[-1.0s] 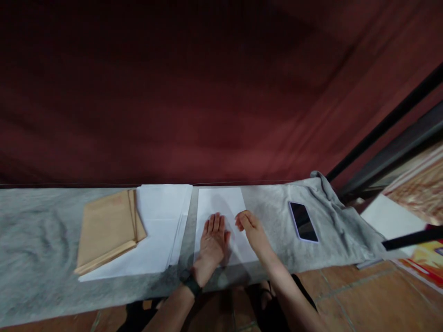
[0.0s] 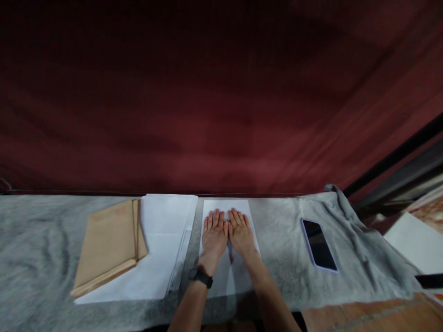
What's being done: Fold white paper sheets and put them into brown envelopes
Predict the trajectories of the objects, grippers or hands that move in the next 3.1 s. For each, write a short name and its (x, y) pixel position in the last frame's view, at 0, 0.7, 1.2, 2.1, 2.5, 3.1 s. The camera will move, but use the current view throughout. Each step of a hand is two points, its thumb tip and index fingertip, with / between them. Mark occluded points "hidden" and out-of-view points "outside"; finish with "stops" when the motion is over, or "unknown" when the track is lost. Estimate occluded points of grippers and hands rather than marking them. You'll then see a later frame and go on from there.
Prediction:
left hand: (225, 225)/(223, 214) (221, 230)/(221, 215) (223, 234)/(221, 219) (230, 225)/(227, 213) (226, 218)/(222, 206) (225, 235)/(224, 219)
right hand: (231, 225)/(229, 213) (241, 220)/(242, 209) (229, 213)/(230, 202) (235, 227)/(234, 215) (236, 222)/(239, 211) (238, 230)/(240, 216)

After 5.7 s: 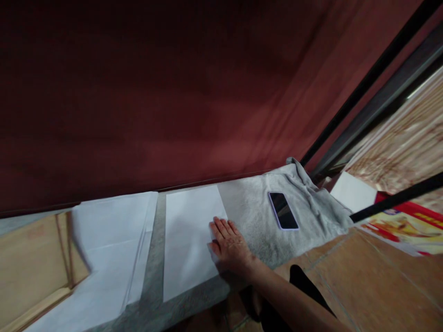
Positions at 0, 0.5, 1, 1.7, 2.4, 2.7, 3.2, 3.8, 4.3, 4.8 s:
right hand: (210, 245)/(211, 225) (210, 244)/(211, 225) (212, 241)/(211, 225) (221, 232)/(223, 215) (211, 246)/(211, 227) (225, 227)/(228, 212) (201, 215)/(199, 204) (215, 202)/(219, 192) (195, 207)/(195, 197) (211, 201)/(215, 191)

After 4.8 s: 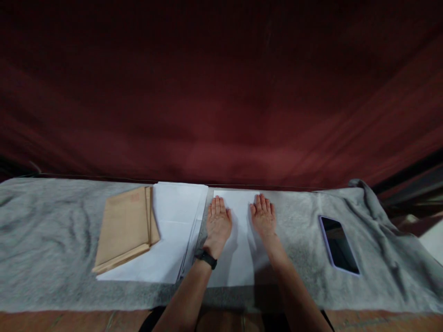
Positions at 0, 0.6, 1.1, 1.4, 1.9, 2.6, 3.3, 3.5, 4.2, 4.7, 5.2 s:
left hand: (227, 211)/(221, 199) (240, 247)/(243, 228) (233, 244)/(226, 224) (233, 244)/(226, 224) (242, 271)/(247, 247) (247, 280)/(246, 254) (240, 272)/(231, 246) (240, 271)/(234, 245) (234, 264)/(231, 241) (233, 260)/(230, 237) (241, 255)/(242, 234)
right hand: (253, 206)/(259, 196) (243, 238)/(244, 221) (258, 234)/(264, 218) (265, 232)/(270, 218) (241, 271)/(241, 245) (251, 271)/(252, 246) (256, 267)/(261, 243) (255, 262)/(259, 240) (251, 263)/(255, 241) (262, 257)/(268, 237) (248, 254)/(248, 235)

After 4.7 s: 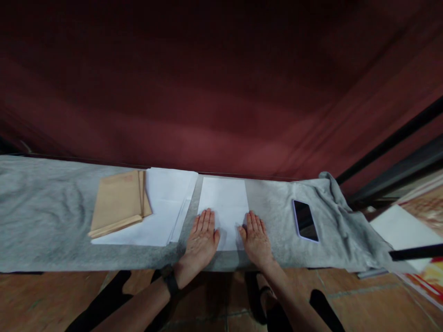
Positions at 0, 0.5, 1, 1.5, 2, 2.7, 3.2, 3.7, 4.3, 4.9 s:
left hand: (216, 231)/(214, 213) (223, 228)/(225, 212) (215, 226)/(211, 208) (212, 225)/(205, 207) (220, 236)/(222, 217) (213, 227)/(207, 210) (223, 202)/(223, 192) (219, 195)/(218, 185) (223, 195)/(224, 185) (217, 193)/(213, 184)
right hand: (241, 229)/(247, 214) (229, 226)/(231, 213) (236, 226)/(241, 210) (242, 223)/(249, 209) (226, 232)/(229, 215) (241, 224)/(248, 211) (229, 200)/(230, 192) (226, 194)/(228, 187) (230, 191)/(231, 184) (233, 193)/(237, 185)

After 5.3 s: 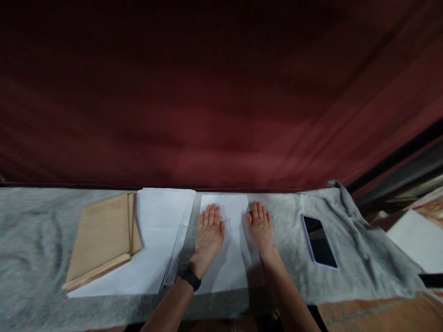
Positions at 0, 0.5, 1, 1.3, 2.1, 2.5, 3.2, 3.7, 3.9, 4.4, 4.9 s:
white paper sheet: (226, 239) (226, 239) (226, 239) (226, 239) (226, 239) (228, 240) (236, 242) (235, 213) (233, 189) (232, 224) (232, 236)
left hand: (222, 223)/(217, 209) (222, 234)/(219, 219) (221, 241)/(218, 224) (226, 258)/(232, 238) (209, 235)/(203, 221) (202, 227)/(199, 219) (214, 232)/(208, 237) (206, 213)/(202, 217) (201, 213)/(198, 217) (210, 237)/(201, 244) (209, 256)/(203, 246)
right hand: (248, 216)/(253, 205) (240, 230)/(242, 216) (249, 237)/(250, 220) (232, 255)/(232, 236) (255, 234)/(255, 223) (256, 229)/(252, 226) (256, 224)/(257, 228) (267, 210)/(266, 214) (271, 211)/(269, 211) (260, 237)/(262, 242) (258, 248)/(264, 252)

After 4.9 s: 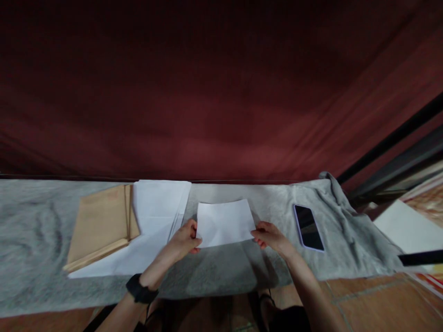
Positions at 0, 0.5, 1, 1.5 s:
left hand: (204, 240)/(198, 232) (195, 242)/(197, 225) (195, 244)/(201, 228) (225, 229)/(221, 215)
right hand: (250, 233)/(256, 237) (253, 230)/(258, 240) (219, 237)/(216, 221) (223, 234)/(218, 219)

